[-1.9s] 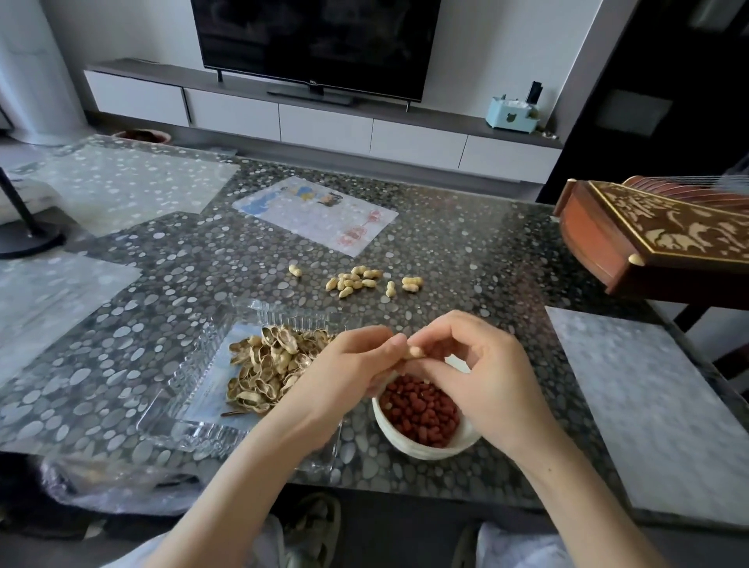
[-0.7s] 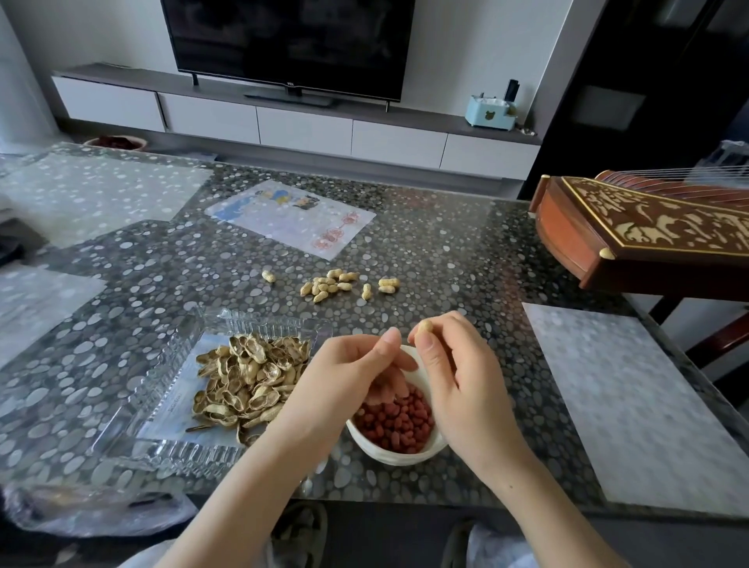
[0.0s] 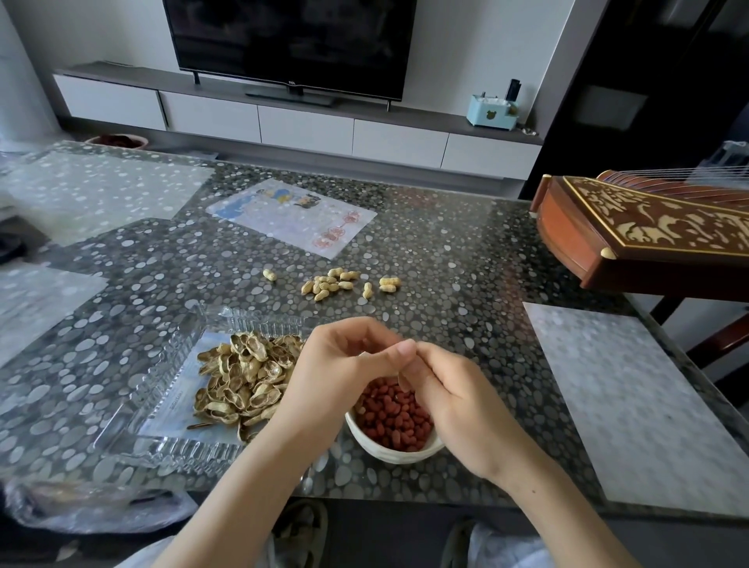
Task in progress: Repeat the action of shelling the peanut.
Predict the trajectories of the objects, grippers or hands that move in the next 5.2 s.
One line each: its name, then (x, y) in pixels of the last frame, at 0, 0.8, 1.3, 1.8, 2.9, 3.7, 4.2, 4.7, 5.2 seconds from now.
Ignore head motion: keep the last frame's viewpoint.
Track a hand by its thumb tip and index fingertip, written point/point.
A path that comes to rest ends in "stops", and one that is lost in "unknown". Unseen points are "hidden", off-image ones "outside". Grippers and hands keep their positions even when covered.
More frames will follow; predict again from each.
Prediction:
peanut in shell: (410, 354) (423, 356) (415, 350) hidden (421, 350) (349, 318) hidden hidden hidden
small pale peanut in shell: (367, 290) (367, 290) (367, 290) (367, 290) (367, 290) (367, 290) (363, 288) (358, 286) (336, 331)
left hand: (422, 348)/(410, 357) (418, 335)/(406, 372) (408, 332)/(399, 369) (404, 332)/(396, 370) (413, 350)/(412, 384) (263, 283)/(278, 307) (200, 275)/(219, 288) (212, 268)/(226, 279) (350, 312)/(352, 340)
right hand: (398, 350)/(375, 366) (426, 345)/(424, 391) (416, 340)/(396, 381) (417, 333)/(398, 378) (429, 329)/(434, 384) (349, 310)/(352, 348) (313, 292)/(305, 286) (360, 290)/(365, 278) (341, 339)/(339, 332)

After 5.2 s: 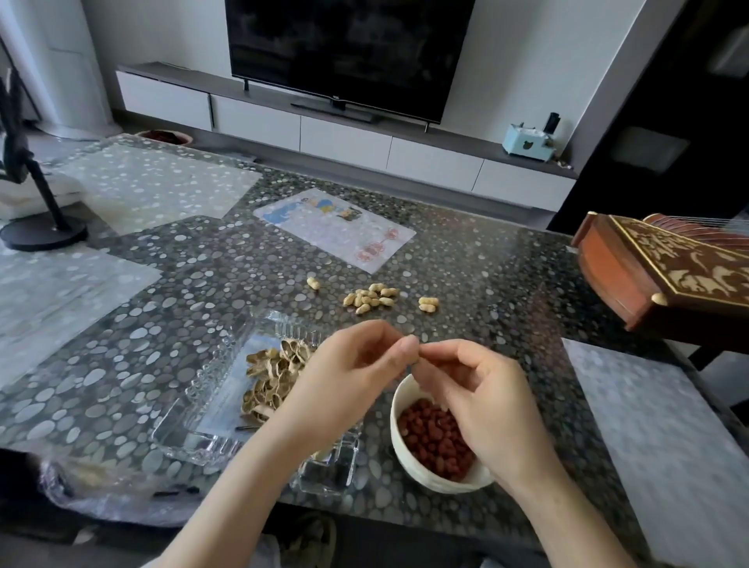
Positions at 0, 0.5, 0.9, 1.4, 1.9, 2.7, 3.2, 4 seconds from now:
small pale peanut in shell: (415, 355) (464, 372) (468, 372) (472, 373) (487, 369) (395, 373) hidden hidden
short peanut in shell: (427, 308) (427, 308) (427, 308) (427, 308) (427, 308) (427, 308) (422, 310) (411, 314)
left hand: (425, 336)/(419, 363) (474, 357)/(458, 385) (487, 349)/(474, 387) (472, 355)/(462, 397) (471, 359)/(462, 401) (328, 321)/(310, 359) (290, 305)/(277, 335) (364, 302)/(354, 326)
right hand: (413, 362)/(407, 354) (466, 362)/(461, 407) (487, 353)/(472, 395) (484, 359)/(453, 402) (500, 356)/(485, 408) (401, 364)/(397, 379) (426, 307)/(418, 307) (404, 311)/(403, 323)

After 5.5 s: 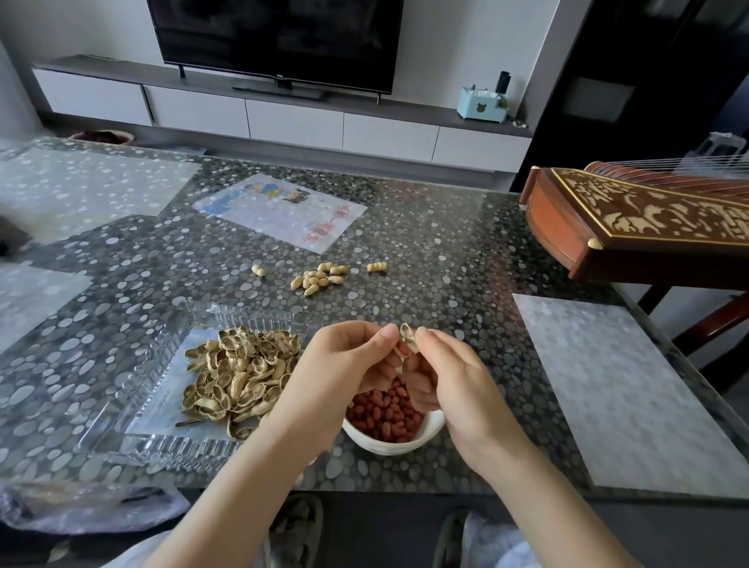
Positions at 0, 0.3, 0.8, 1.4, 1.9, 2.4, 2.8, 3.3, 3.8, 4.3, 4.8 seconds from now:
short peanut in shell: (406, 336) (426, 333) (395, 327) hidden hidden hidden hidden hidden hidden hidden hidden
long peanut in shell: (377, 267) (377, 267) (377, 267) (377, 267) (377, 267) (327, 292) (378, 328) (410, 319) (377, 338) (389, 336) (403, 342)
left hand: (397, 326)/(407, 353) (388, 323)/(385, 357) (318, 307)/(310, 335) (218, 282)/(197, 337) (225, 252)/(231, 295) (298, 269)/(309, 313) (370, 326)/(373, 353) (412, 338)/(416, 375) (384, 315)/(394, 321) (396, 316)/(401, 357) (399, 313)/(406, 354)
right hand: (415, 327)/(399, 371) (432, 324)/(436, 363) (402, 319)/(403, 360) (327, 292)/(323, 281) (386, 268)/(383, 263) (319, 306)/(328, 293) (365, 344)/(363, 323) (412, 314)/(388, 342) (377, 330)/(370, 371) (391, 328)/(394, 365) (418, 317)/(409, 369)

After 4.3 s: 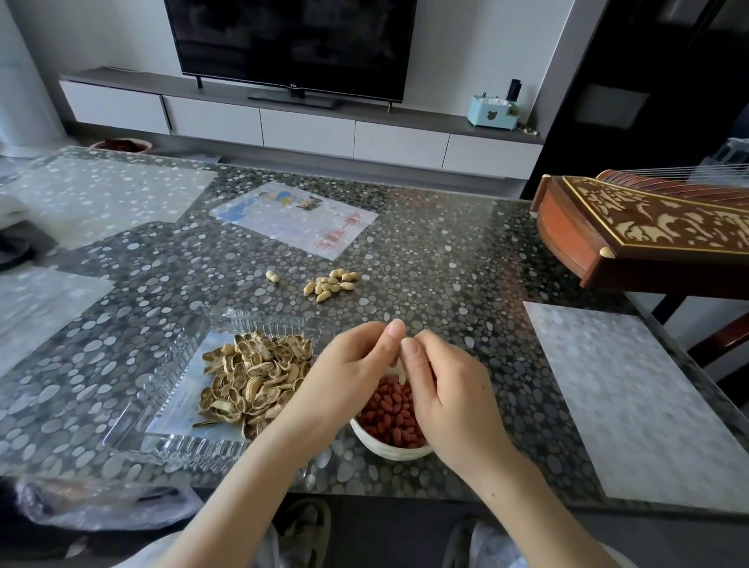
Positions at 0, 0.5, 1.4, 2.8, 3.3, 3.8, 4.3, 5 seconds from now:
long peanut in shell: (401, 343) (415, 349) (434, 341) hidden hidden hidden hidden hidden
peanut in shell: (324, 296) (324, 296) (324, 296) (324, 296) (322, 297) (319, 320) (402, 339) (429, 328)
left hand: (408, 323)/(412, 363) (412, 320)/(417, 360) (388, 319)/(393, 364) (223, 300)/(218, 297) (223, 288)/(231, 297) (315, 295)/(319, 334) (392, 338)/(396, 356) (424, 341)/(437, 358)
right hand: (404, 335)/(406, 371) (429, 325)/(420, 375) (444, 332)/(432, 367) (342, 287)/(333, 283) (324, 296)/(325, 296) (317, 324)/(321, 323) (399, 347)/(401, 331) (423, 320)/(414, 334)

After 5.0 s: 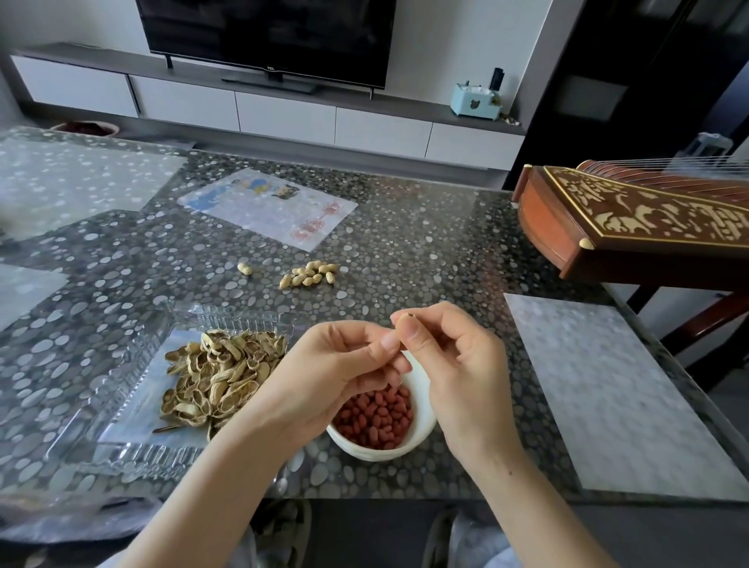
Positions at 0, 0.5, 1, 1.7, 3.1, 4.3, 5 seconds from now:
peanut in shell: (404, 324) (380, 345) (381, 347) (396, 345) hidden hidden hidden
peanut in shell: (330, 278) (330, 278) (330, 278) (330, 278) (330, 277) (376, 334) (386, 338)
left hand: (399, 338)/(412, 356) (381, 330)/(392, 365) (386, 329)/(380, 370) (379, 333)/(383, 367) (192, 279)/(175, 315) (381, 330)/(383, 357) (394, 333)/(389, 356)
right hand: (397, 316)/(389, 331) (373, 343)/(373, 340) (381, 340)/(377, 385) (402, 332)/(413, 374) (340, 267)/(347, 261) (381, 334)/(374, 323) (384, 330)/(393, 380)

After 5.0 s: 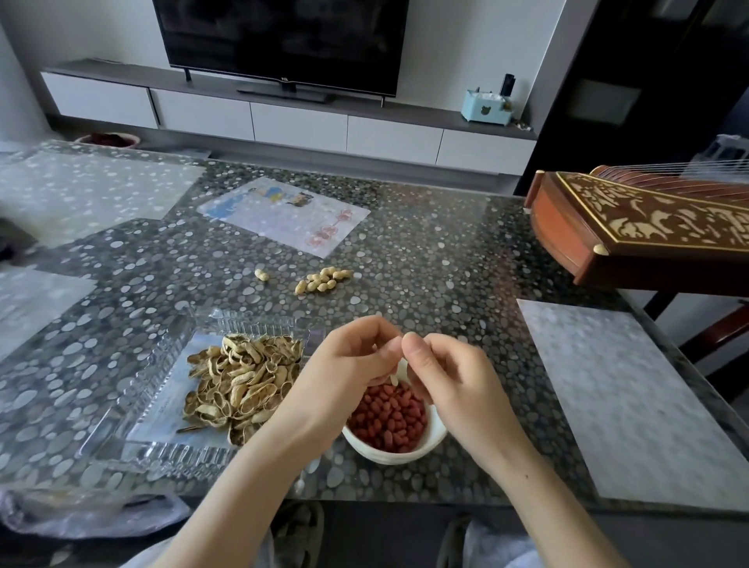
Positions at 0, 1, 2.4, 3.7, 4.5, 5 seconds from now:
peanut in shell: (301, 287) (301, 287) (301, 287) (303, 286) (339, 336) (404, 334)
left hand: (409, 338)/(404, 361) (410, 318)/(403, 357) (375, 331)/(352, 368) (201, 279)/(190, 302) (333, 318)/(334, 349) (397, 323)/(410, 365)
right hand: (400, 335)/(408, 384) (400, 329)/(394, 370) (405, 353)/(428, 396) (304, 285)/(295, 276) (331, 330)/(333, 342) (399, 329)/(384, 323)

